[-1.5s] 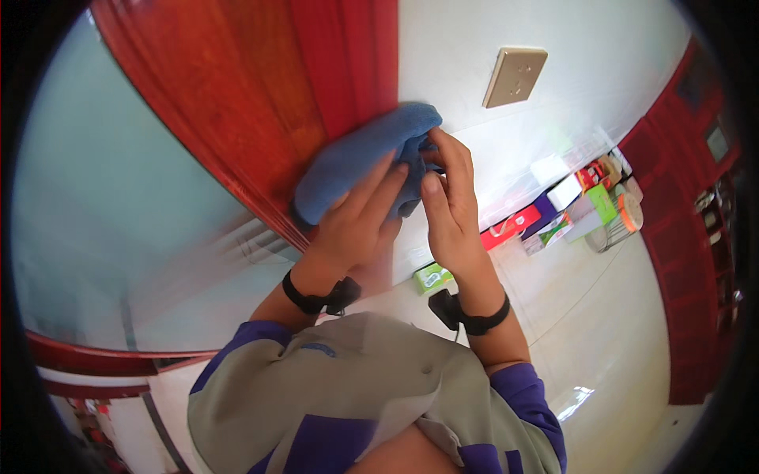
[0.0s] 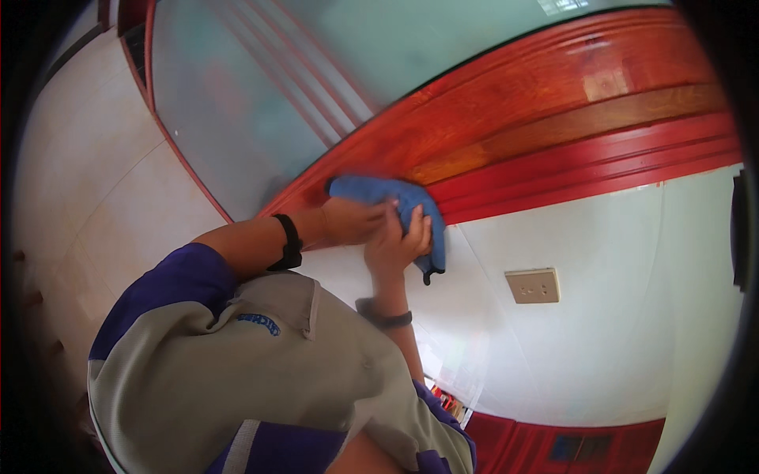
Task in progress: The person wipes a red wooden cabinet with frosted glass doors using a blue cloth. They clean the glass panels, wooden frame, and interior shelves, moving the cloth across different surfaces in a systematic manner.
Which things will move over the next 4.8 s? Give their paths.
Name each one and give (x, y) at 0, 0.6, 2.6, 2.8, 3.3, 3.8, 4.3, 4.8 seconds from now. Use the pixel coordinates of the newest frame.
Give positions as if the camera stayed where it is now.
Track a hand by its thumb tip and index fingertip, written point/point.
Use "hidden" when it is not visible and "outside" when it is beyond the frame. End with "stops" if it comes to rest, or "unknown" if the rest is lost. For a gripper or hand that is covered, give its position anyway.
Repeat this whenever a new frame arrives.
blue and gray cleaning cloth: (401, 204) (479, 147) (353, 178) (409, 136) (311, 196) (364, 155) (386, 170) (422, 153)
left hand: (373, 230)/(386, 220) (441, 185)/(466, 152) (336, 206)/(342, 182) (380, 166)/(390, 140) (299, 225)/(302, 198) (342, 186)/(350, 163) (363, 202)/(379, 182) (382, 178)/(414, 154)
right hand: (386, 223)/(391, 205) (481, 195)/(497, 162) (338, 195)/(330, 176) (402, 160)/(398, 131) (298, 212)/(294, 193) (351, 183)/(347, 162) (382, 196)/(380, 181) (415, 196)/(416, 172)

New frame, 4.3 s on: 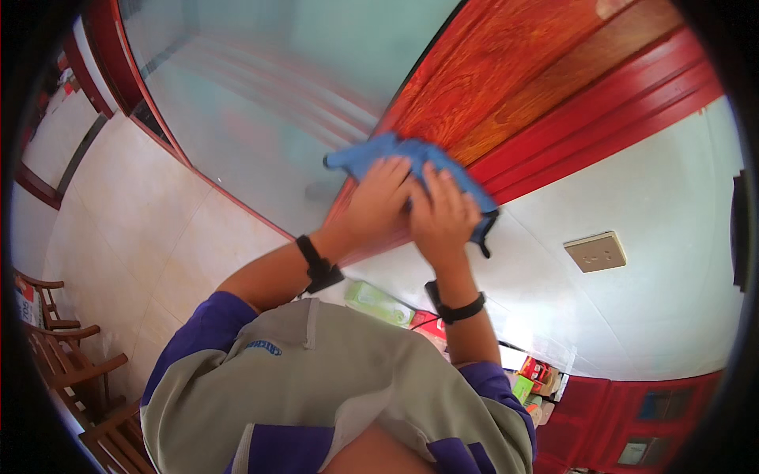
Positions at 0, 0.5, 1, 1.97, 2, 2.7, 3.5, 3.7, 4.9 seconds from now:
blue and gray cleaning cloth: (417, 166) (443, 142) (651, 25) hidden hidden (466, 135) (350, 205) (349, 202) (358, 220)
left hand: (405, 203)/(415, 179) (412, 177)/(434, 146) (605, 42)/(656, 16) unknown
right hand: (420, 194)/(413, 179) (450, 188)/(443, 163) (627, 77)/(665, 40) unknown

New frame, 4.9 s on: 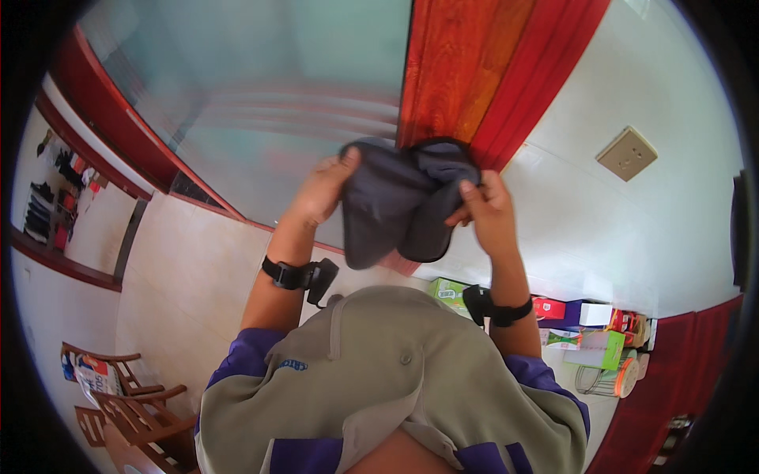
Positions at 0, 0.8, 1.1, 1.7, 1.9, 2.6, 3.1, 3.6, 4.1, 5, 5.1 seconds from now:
blue and gray cleaning cloth: (409, 199) (511, 80) (512, 77) (521, 63) outside (468, 153) (478, 135) outside outside outside outside
left hand: (353, 148)/(366, 163) (466, 72)/(462, 29) (494, 112)/(507, 79) (492, 98)/(503, 68) (540, 14)/outside (455, 169)/(469, 145) (459, 158)/(475, 141) outside (518, 4)/outside (538, 3)/outside (534, 24)/outside
right hand: (463, 183)/(466, 187) (536, 96)/(567, 67) (504, 96)/(526, 66) (516, 97)/(534, 73) (553, 17)/outside (474, 174)/(479, 160) (481, 161)/(485, 159) outside (534, 31)/(555, 15) (549, 28)/(570, 8) (539, 48)/(562, 30)

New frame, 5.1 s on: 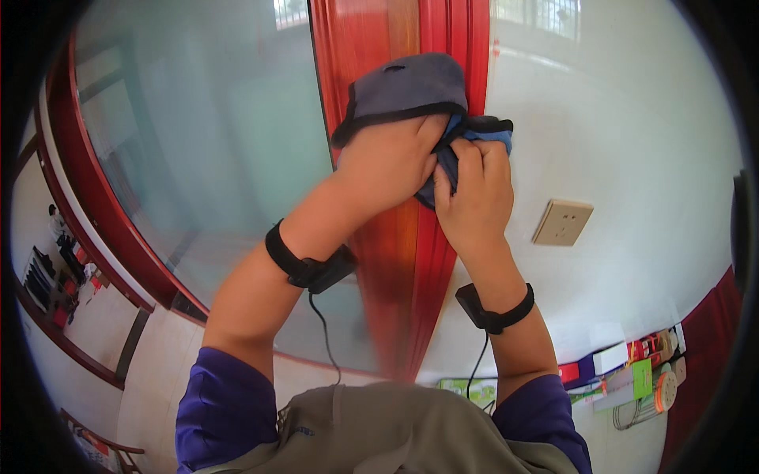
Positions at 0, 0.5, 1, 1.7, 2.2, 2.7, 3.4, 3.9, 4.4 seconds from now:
blue and gray cleaning cloth: (427, 116) (421, 239) (394, 287) (350, 287) (279, 242) (294, 272) (255, 276) (193, 249) (188, 267)
left hand: (430, 148)/(445, 112) (423, 263)/(434, 238) (385, 297)/(379, 282) (355, 311)/(347, 288) (297, 267)/(283, 260) (301, 301)/(299, 292) (269, 302)/(265, 292) (208, 270)/(202, 260) (200, 287)/(197, 282)
right hand: (442, 166)/(453, 142) (432, 269)/(442, 254) (418, 302)/(421, 292) (367, 291)/(363, 290) (283, 247)/(274, 243) (297, 275)/(294, 274) (261, 285)/(254, 283) (192, 262)/(183, 260) (187, 275)/(180, 272)

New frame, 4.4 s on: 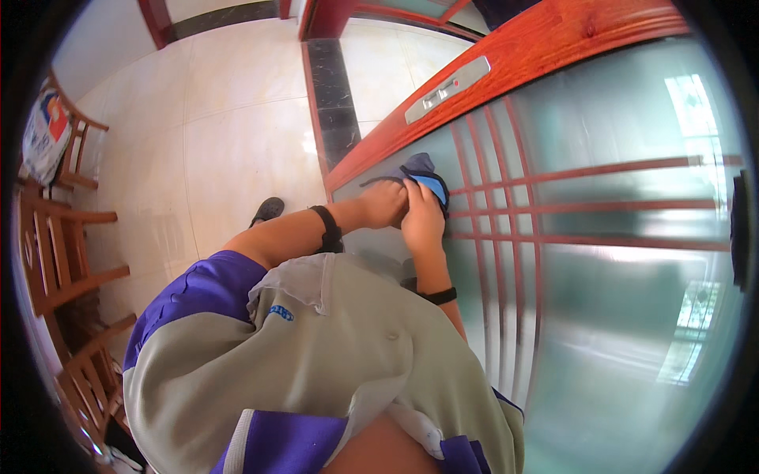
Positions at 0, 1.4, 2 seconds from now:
blue and gray cleaning cloth: (421, 181) (542, 73) (472, 83)
left hand: (398, 215)/(401, 197) (505, 83)/(515, 61) (436, 91)/(460, 74)
right hand: (414, 202)/(408, 178) (530, 103)/(546, 78) (458, 102)/(467, 77)

